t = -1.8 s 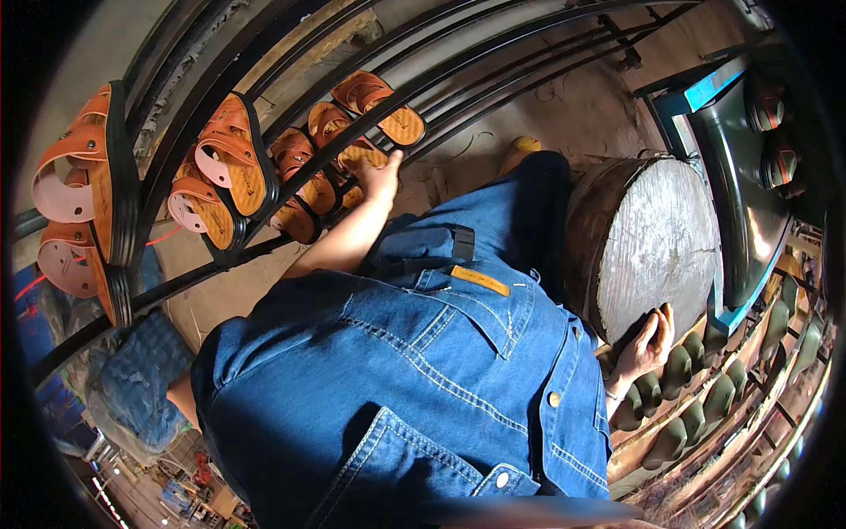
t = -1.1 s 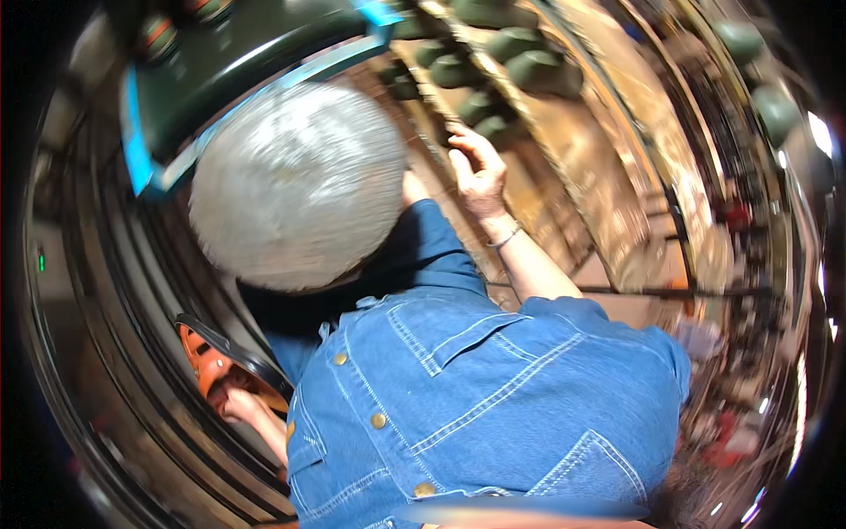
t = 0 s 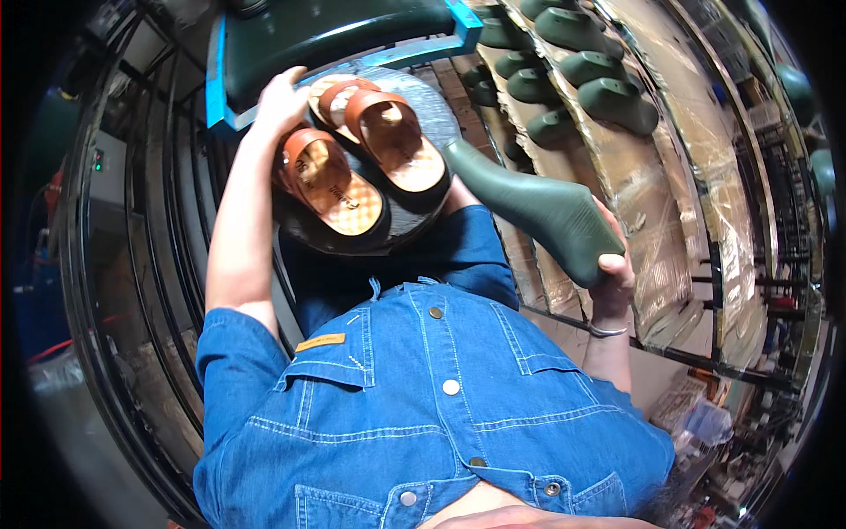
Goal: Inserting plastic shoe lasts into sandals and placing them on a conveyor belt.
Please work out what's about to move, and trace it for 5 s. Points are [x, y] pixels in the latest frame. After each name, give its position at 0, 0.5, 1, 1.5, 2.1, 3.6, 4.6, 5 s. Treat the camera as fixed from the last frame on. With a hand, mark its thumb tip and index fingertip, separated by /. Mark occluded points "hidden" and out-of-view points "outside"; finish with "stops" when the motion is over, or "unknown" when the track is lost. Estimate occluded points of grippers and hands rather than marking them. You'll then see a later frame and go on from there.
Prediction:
brown strap sandal: [381, 132] [386, 119] [389, 120] [370, 117] [370, 107] [371, 117] stops
brown strap sandal: [326, 181] [326, 181] [326, 181] [326, 181] [326, 181] [326, 181] [305, 180] [282, 184]
green plastic shoe last: [542, 212] [398, 128] [405, 136] [386, 118] [384, 108] [378, 115] stops
green plastic shoe last: [553, 127] [553, 127] [553, 127] [553, 127] [553, 127] [543, 117] [331, 176] [337, 179]
left hand: [307, 85]/[298, 66] [329, 95]/[339, 76] [400, 133]/[367, 99] [434, 169]/[404, 151] [419, 164]/[402, 143] [299, 216]/[297, 208] [279, 108]/[286, 100] [340, 221]/[305, 186]
right hand: [607, 258]/[588, 196] [417, 182]/[441, 111] [431, 107]/[422, 82] [450, 98]/[423, 103] [455, 91]/[422, 109] [525, 116]/[557, 123] [341, 218]/[325, 177] [343, 182]/[328, 153]

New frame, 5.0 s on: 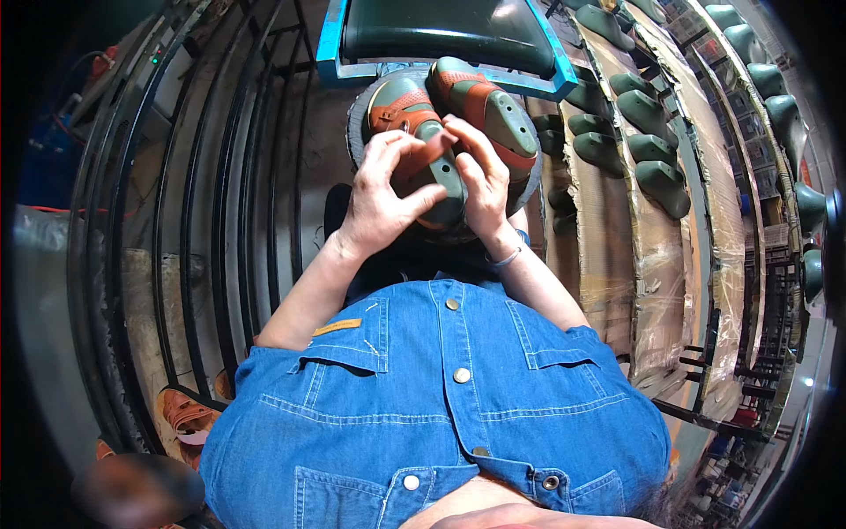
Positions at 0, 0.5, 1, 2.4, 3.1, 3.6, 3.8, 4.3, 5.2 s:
brown strap sandal: [484, 114] [484, 114] [487, 111] outside stops
brown strap sandal: [410, 135] [410, 140] [416, 137] outside stops
brown strap sandal: hidden hidden hidden [128, 409] [376, 133] [456, 135] stops
brown strap sandal: hidden hidden hidden [139, 463] [349, 99] [407, 129] stops
green plastic shoe last: [500, 119] [500, 119] [502, 115] outside stops
green plastic shoe last: [431, 159] [423, 147] [427, 145] outside stops
green plastic shoe last: [662, 186] [662, 186] [662, 186] [662, 186] [662, 186] [662, 186] [662, 186] [662, 186] [636, 174]
left hand: [437, 192]/[420, 148] [443, 215]/[435, 195] [429, 214]/[397, 139] [120, 428]/[126, 445] [352, 123]/[343, 113] [389, 148]/[389, 155] [336, 147]/[338, 153] [326, 160]/[326, 135] [308, 164]/[311, 156]
right hand: [458, 160]/[452, 130] [480, 162]/[451, 155] [474, 184]/[495, 162] [533, 100]/[529, 100] [644, 224]/[647, 219] [624, 172]/[629, 172] [608, 134]/[612, 134] [768, 202]/[770, 201] [616, 170]/[651, 178]

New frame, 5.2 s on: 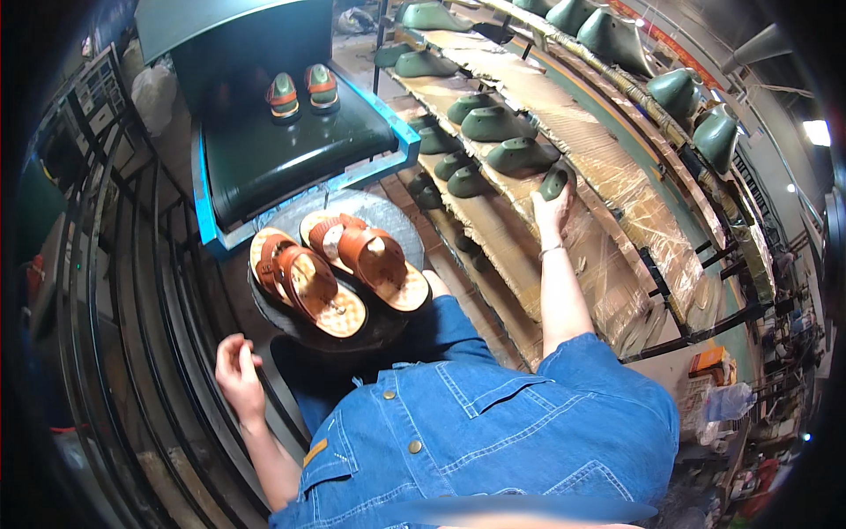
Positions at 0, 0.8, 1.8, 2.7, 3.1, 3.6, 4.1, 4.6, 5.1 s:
brown strap sandal: [366, 259] [364, 245] [372, 248] [353, 262] [353, 262] [353, 262] [355, 238] [273, 132] [247, 135]
brown strap sandal: [308, 282] [308, 282] [308, 282] [310, 279] [317, 281] [296, 287] [314, 267] [242, 150] [214, 152]
green plastic shoe last: [554, 183] [432, 276] [375, 247] [363, 259] [363, 259] [363, 259] [370, 241] [282, 121] [241, 115]
green plastic shoe last: [522, 156] [522, 156] [522, 156] [466, 281] [318, 301] [309, 295] [325, 268] [254, 137] [208, 132]
left hand: [245, 348]/[244, 339] [311, 229]/[313, 219] [420, 286]/[419, 274] [253, 223]/[249, 213] [273, 241]/[272, 232] [363, 330]/[353, 314] [344, 315]/[300, 273] [271, 370]/[253, 360] outside
right hand: [534, 192]/[570, 178] [464, 299]/[464, 242] [500, 200]/[506, 193] [541, 272]/[506, 236] [352, 317]/[335, 275] [356, 301]/[340, 273] [374, 303]/[382, 261] [280, 153]/[286, 139] [323, 168]/[320, 165]

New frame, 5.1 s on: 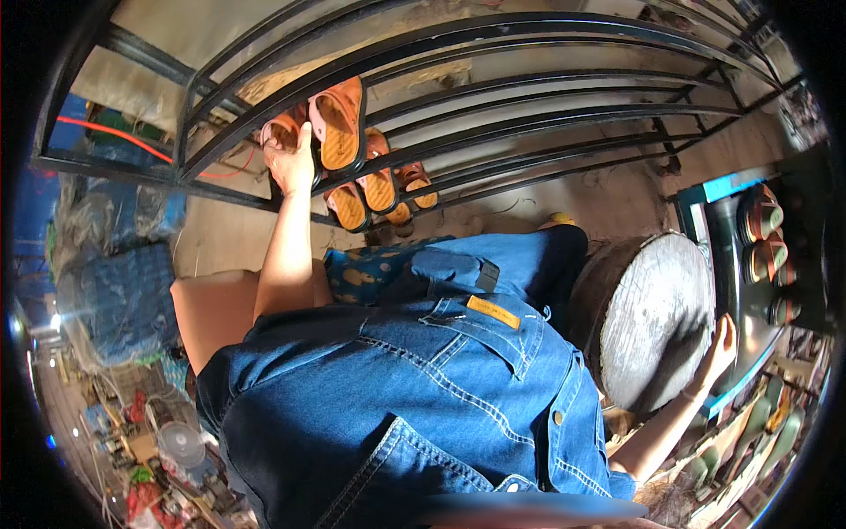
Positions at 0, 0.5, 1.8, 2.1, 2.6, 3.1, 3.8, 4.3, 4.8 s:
brown strap sandal: [338, 123] [534, 134] [691, 372] [666, 331] [680, 343] [690, 334] [691, 347] stops
brown strap sandal: [284, 139] [494, 135] [662, 308] [662, 308] [662, 308] [662, 308] [662, 308] [662, 308] [670, 302]
green plastic shoe last: [694, 490] [694, 490] [675, 503] [643, 479] [686, 395] [692, 384] [684, 387] stops
green plastic shoe last: [715, 469] [715, 469] [715, 469] [715, 469] [715, 469] [715, 469] [705, 471] [659, 470] [681, 350]
left hand: [305, 127]/[273, 138] [495, 116]/[496, 104] [696, 311]/[704, 309] [708, 260]/[718, 254] [690, 285]/[690, 288] [700, 261]/[707, 267] [697, 260]/[700, 269] [721, 224]/[728, 220] [706, 243]/[705, 249]
right hand: [725, 319]/[726, 313] [641, 474]/[644, 472] [645, 524]/[656, 505] outside/[631, 504] [636, 410]/[684, 406] [661, 404]/[687, 395] [709, 477]/[701, 483] [627, 528]/[655, 494] [644, 363]/[678, 363]

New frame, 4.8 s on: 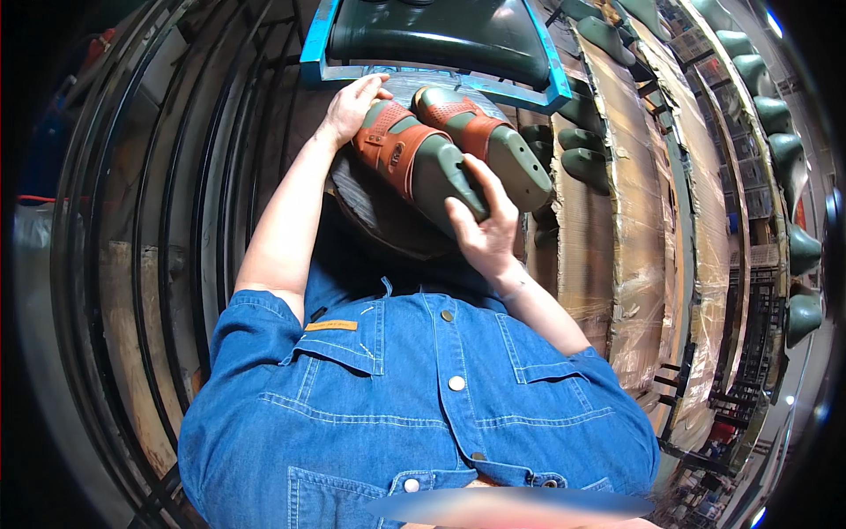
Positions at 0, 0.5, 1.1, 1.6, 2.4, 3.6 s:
brown strap sandal: [469, 132] [469, 132] [520, 48] outside stops
brown strap sandal: [403, 152] [393, 143] [473, 36] outside stops
brown strap sandal: hidden hidden hidden [221, 368] [224, 362] [424, 139]
brown strap sandal: hidden hidden hidden [233, 399] [236, 386] [397, 149]
green plastic shoe last: [505, 156] [505, 156] [522, 59] [480, 3] stops
green plastic shoe last: [436, 172] [424, 166] [478, 46] outside stops
left hand: [376, 80]/[386, 79] [352, 95]/[343, 80] [458, 119]/[452, 75] [268, 304]/[264, 300] [229, 365]/[227, 366] [386, 188]/[387, 163]
right hand: [453, 202]/[469, 161] [449, 197]/[460, 167] [477, 92]/[508, 82] [531, 29]/[543, 33] [557, 172]/[568, 162] [533, 232]/[570, 218]

